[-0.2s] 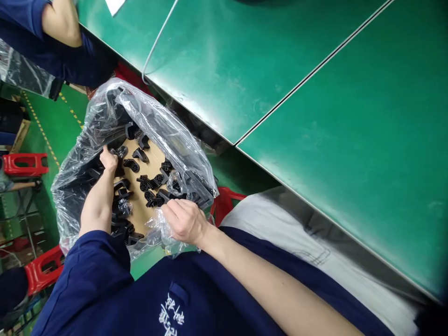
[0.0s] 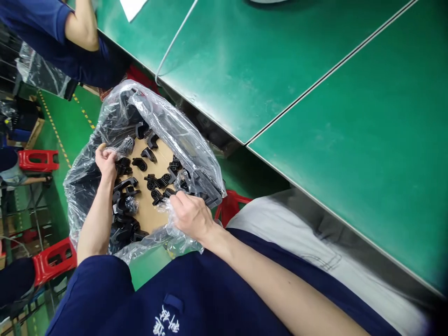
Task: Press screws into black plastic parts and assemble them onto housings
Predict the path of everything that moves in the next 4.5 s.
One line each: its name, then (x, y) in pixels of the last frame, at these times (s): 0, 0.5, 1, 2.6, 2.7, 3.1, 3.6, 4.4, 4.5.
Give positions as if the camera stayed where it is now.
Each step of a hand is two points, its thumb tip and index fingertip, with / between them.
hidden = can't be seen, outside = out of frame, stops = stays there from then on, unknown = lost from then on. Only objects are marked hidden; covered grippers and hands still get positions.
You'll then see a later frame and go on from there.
bunch of clear plastic bags: (177, 231) (176, 256) (180, 282) (208, 248) (224, 244) (200, 251) (200, 254) (233, 303) (228, 283)
bagged black plastic part: (124, 147) (147, 210) hidden hidden hidden hidden hidden hidden hidden
bagged black plastic part: (183, 179) (183, 179) (182, 182) (174, 185) (175, 183) hidden hidden hidden hidden
bagged black plastic part: hidden hidden (167, 209) (167, 209) (166, 207) (138, 210) hidden hidden hidden
bagged black plastic part: hidden hidden hidden (139, 135) (139, 135) (139, 135) (139, 135) (143, 150) (143, 160)
left hand: (115, 150)/(106, 140) (134, 201)/(131, 183) (179, 195)/(181, 169) (162, 211)/(165, 198) (157, 205)/(159, 193) (122, 205)/(124, 186) (152, 148)/(152, 143) (139, 147)/(128, 141) (136, 159)/(126, 152)
right hand: (178, 206)/(172, 205) (158, 210)/(153, 208) (151, 242)/(150, 242) (174, 194)/(192, 201) (183, 192)/(194, 201) (161, 211)/(161, 182) (175, 208)/(175, 209) (200, 249)/(190, 238) (188, 225)/(178, 211)

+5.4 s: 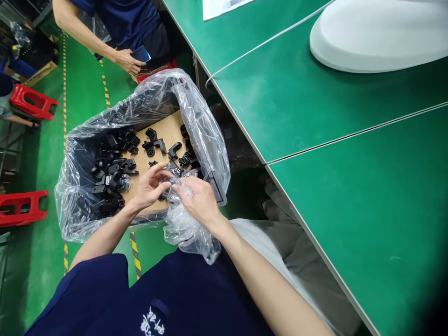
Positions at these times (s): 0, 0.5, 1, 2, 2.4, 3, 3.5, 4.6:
bunch of clear plastic bags: (189, 229) (168, 237) (201, 245) (188, 255) (196, 248) (184, 242) (204, 252) (186, 243)
bagged black plastic part: hidden hidden (117, 181) (126, 167) (130, 162) (160, 198) hidden hidden
left hand: (170, 184)/(166, 163) (167, 167)/(169, 156) (174, 187)/(174, 159) (128, 173)/(128, 170) (126, 166)/(131, 158) (158, 181)/(159, 174) (128, 169)/(126, 168) (169, 205)/(163, 172)
right hand: (175, 183)/(174, 182) (163, 218)/(168, 227) (185, 199)/(185, 178) (180, 212)/(183, 218) (168, 199)/(177, 178) (176, 198)/(173, 198) (187, 205)/(200, 218) (174, 203)/(170, 204)

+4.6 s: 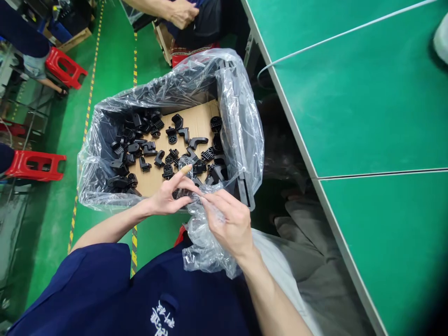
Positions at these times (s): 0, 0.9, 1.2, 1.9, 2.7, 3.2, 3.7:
bunch of clear plastic bags: (208, 243) (243, 274) (233, 275) (204, 240) (192, 196) (212, 188) (216, 187)
left hand: (193, 198)/(195, 163) (184, 169)/(192, 159) (179, 159)/(178, 150) (179, 192)/(177, 161) (210, 187)/(221, 184) (173, 121)/(174, 116) (154, 141)/(153, 133)
right hand: (200, 198)/(195, 198) (238, 222)/(255, 248) (221, 216)/(224, 204) (192, 192)/(197, 204) (178, 204)/(185, 183) (211, 185)/(213, 199) (213, 184)/(216, 199)

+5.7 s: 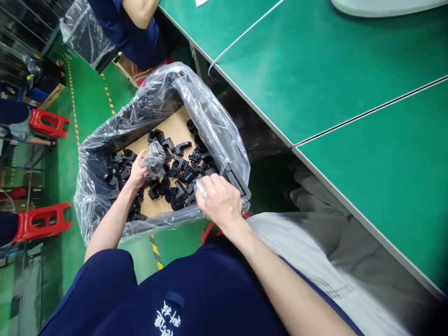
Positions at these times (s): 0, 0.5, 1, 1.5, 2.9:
bunch of clear plastic bags: (202, 189) (198, 209) (185, 222) (207, 208) (182, 253)
bagged black plastic part: (155, 161) (180, 186) hidden hidden hidden
left hand: (154, 159)/(146, 148) (182, 185)/(167, 161) unknown
right hand: (202, 186)/(202, 182) (185, 193)/(182, 186) (185, 221)/(190, 227) (212, 205)/(198, 180) (176, 256)/(193, 265)

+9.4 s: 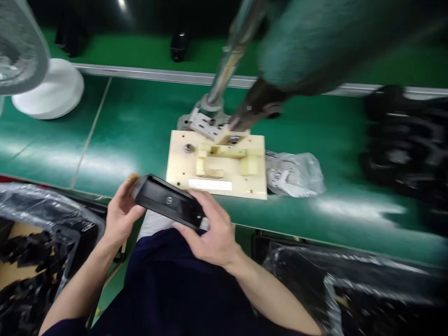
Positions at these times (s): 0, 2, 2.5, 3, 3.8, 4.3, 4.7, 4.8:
black rectangular housing: (170, 203) (123, 144) stops
black ribbed plastic bracket: hidden hidden (54, 227) (53, 246) (162, 248) (189, 255) (280, 201) (265, 179)
black knob screw: hidden hidden hidden hidden (187, 248) (205, 248) (296, 207) (264, 193)

